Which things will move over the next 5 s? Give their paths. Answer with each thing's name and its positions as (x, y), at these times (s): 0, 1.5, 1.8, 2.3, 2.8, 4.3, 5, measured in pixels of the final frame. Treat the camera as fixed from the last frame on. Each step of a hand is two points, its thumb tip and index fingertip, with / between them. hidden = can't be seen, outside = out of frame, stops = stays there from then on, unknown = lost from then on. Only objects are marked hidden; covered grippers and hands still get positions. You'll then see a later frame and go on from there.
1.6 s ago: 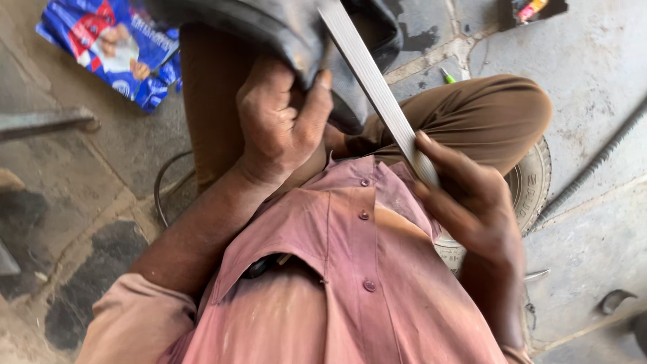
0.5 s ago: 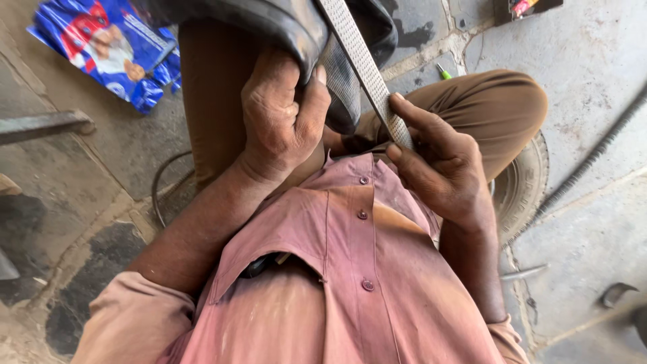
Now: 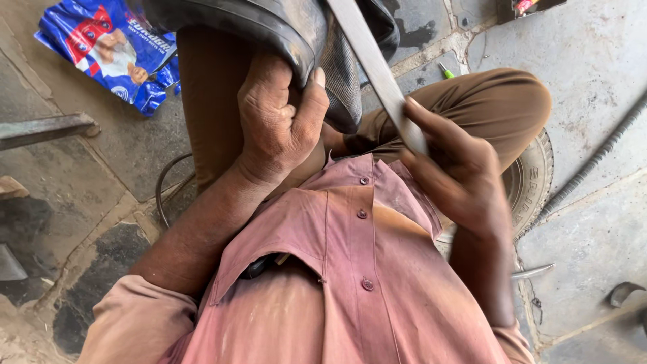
black rubber inner tube: (288, 22) (302, 15) (307, 15) (312, 17) (320, 14) (313, 13) (308, 10)
flat metal file: (372, 63) (376, 70) (388, 94) (385, 79) (381, 61) (390, 75) (373, 52)
left hand: (319, 72)/(314, 57) (333, 64)/(332, 43) (336, 66)/(330, 51) (343, 66)/(336, 59) (349, 63)/(338, 68) (341, 57)/(335, 67) (348, 58)/(344, 56)
right hand: (415, 167)/(418, 121) (411, 165)/(415, 115) (422, 179)/(423, 128) (412, 165)/(418, 115) (413, 162)/(419, 108) (416, 167)/(421, 114) (402, 158)/(412, 106)

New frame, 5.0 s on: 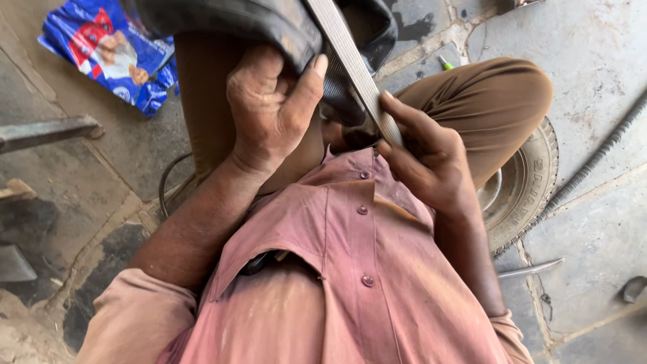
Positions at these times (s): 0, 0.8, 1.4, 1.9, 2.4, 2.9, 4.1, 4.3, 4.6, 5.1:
black rubber inner tube: (278, 20) (277, 22) (274, 17) (274, 30) (291, 30) (300, 23) (267, 27) (274, 29) (273, 31) (281, 29)
flat metal file: (349, 56) (350, 73) (343, 48) (368, 24) outside outside (346, 85) (356, 72) (343, 74) (348, 62)
left hand: (321, 63)/(317, 61) (317, 66)/(314, 56) (310, 67)/(301, 56) (310, 80)/(304, 76) (337, 94)/(326, 92) (339, 94)/(317, 105) (314, 85)/(309, 75) (315, 78)/(304, 72) (324, 84)/(315, 77) (322, 74)/(317, 61)
right hand: (386, 158)/(392, 106) (394, 166)/(396, 115) (395, 155)/(396, 103) (394, 95)/(393, 39) (360, 16)/outside (370, 13)/outside (381, 170)/(390, 115) (388, 168)/(397, 110) (381, 167)/(390, 109) (385, 157)/(400, 100)

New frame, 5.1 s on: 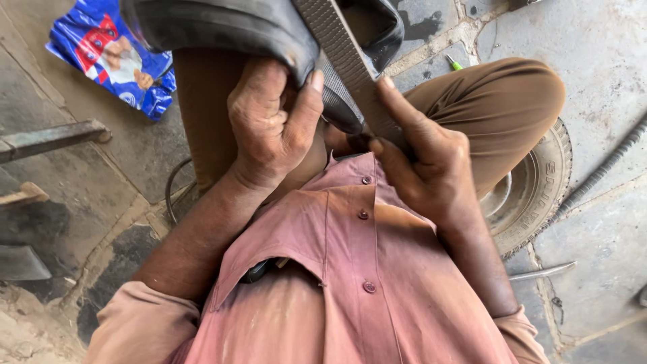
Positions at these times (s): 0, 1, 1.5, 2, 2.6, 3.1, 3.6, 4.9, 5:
black rubber inner tube: (273, 25) (281, 30) (280, 27) (289, 30) (281, 30) stops
flat metal file: (346, 59) (370, 83) (372, 91) (373, 90) (355, 65) (366, 72) (379, 88) (370, 95) (361, 86)
left hand: (318, 71)/(312, 58) (314, 73)/(308, 62) (321, 69)/(313, 54) (323, 75)/(316, 68) (319, 72)/(312, 70) (312, 67)/(304, 60) (323, 72)/(312, 73) (323, 77)/(319, 74) (323, 79)/(321, 74)
right hand: (387, 157)/(401, 97) (403, 176)/(414, 113) (402, 173)/(412, 113) (403, 176)/(412, 117) (398, 165)/(409, 110) (397, 160)/(409, 100) (404, 176)/(414, 113) (397, 179)/(408, 120) (389, 170)/(401, 112)

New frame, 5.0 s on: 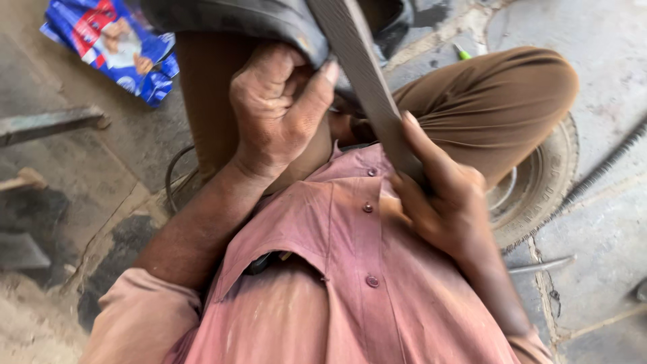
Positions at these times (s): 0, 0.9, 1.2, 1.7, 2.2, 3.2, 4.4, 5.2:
black rubber inner tube: (283, 18) (285, 19) (280, 19) (282, 20) (282, 23) (285, 17) (286, 16) (435, 41)
flat metal file: (366, 79) (364, 72) (375, 88) (371, 83) (360, 73) (359, 54) (365, 62) outside
left hand: (327, 72)/(325, 67) (322, 68)/(320, 61) (324, 65)/(319, 66) (316, 68)/(308, 73) (317, 68)/(314, 61) (315, 63)/(313, 62) (322, 64)/(317, 63) outside/(318, 1)
right hand: (394, 166)/(407, 107) (403, 164)/(416, 109) (404, 169)/(414, 112) (398, 167)/(409, 108) (397, 160)/(408, 106) (394, 146)/(406, 86) (400, 151)/(413, 95) outside

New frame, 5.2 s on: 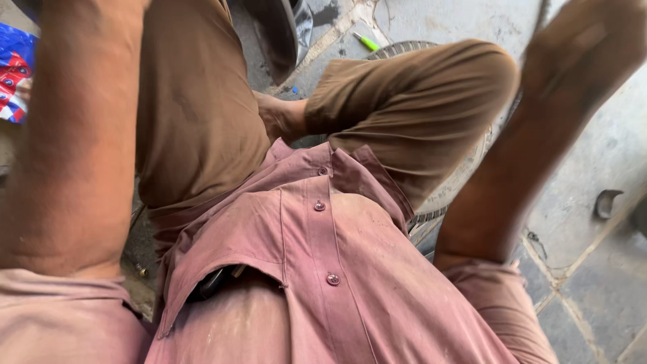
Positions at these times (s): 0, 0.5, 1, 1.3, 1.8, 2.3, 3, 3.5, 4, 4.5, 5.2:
black rubber inner tube: (275, 30) (234, 6) outside outside outside outside outside outside outside outside outside
flat metal file: (543, 14) outside outside outside outside outside outside outside outside (222, 26) outside
right hand: (571, 18)/outside outside outside outside outside (302, 19)/outside (282, 97)/(261, 25) (282, 90)/(266, 19) (286, 94)/(267, 19) (296, 108)/(277, 39) (295, 99)/(271, 32)

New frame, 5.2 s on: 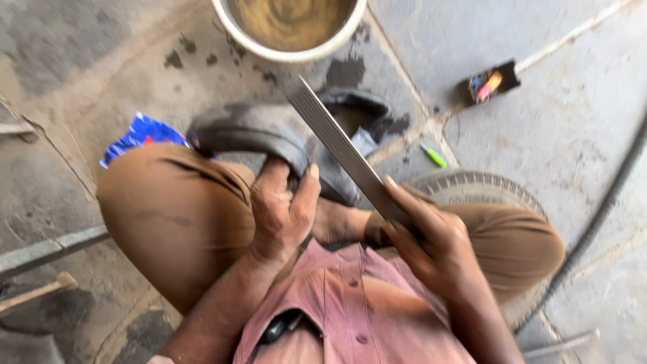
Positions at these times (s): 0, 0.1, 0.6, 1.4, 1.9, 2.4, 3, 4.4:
black rubber inner tube: (278, 129) (275, 128) (284, 113) (306, 129) (304, 130) (306, 128) (304, 127) (316, 127)
flat metal file: (344, 152) (357, 176) (362, 157) (374, 172) (357, 152) (354, 142) (376, 160) (379, 166)
left hand: (314, 169)/(310, 155) (313, 169)/(310, 159) (326, 162)/(324, 158) (337, 173)/(336, 164) (336, 170)/(333, 157) (333, 166)/(332, 153) (336, 169)/(333, 159) (345, 167)/(346, 169)
right hand: (396, 231)/(394, 187) (395, 231)/(393, 186) (398, 225)/(401, 180) (407, 240)/(410, 195) (400, 227)/(406, 186) (404, 225)/(409, 185) (413, 236)/(416, 193) (405, 235)/(410, 192)

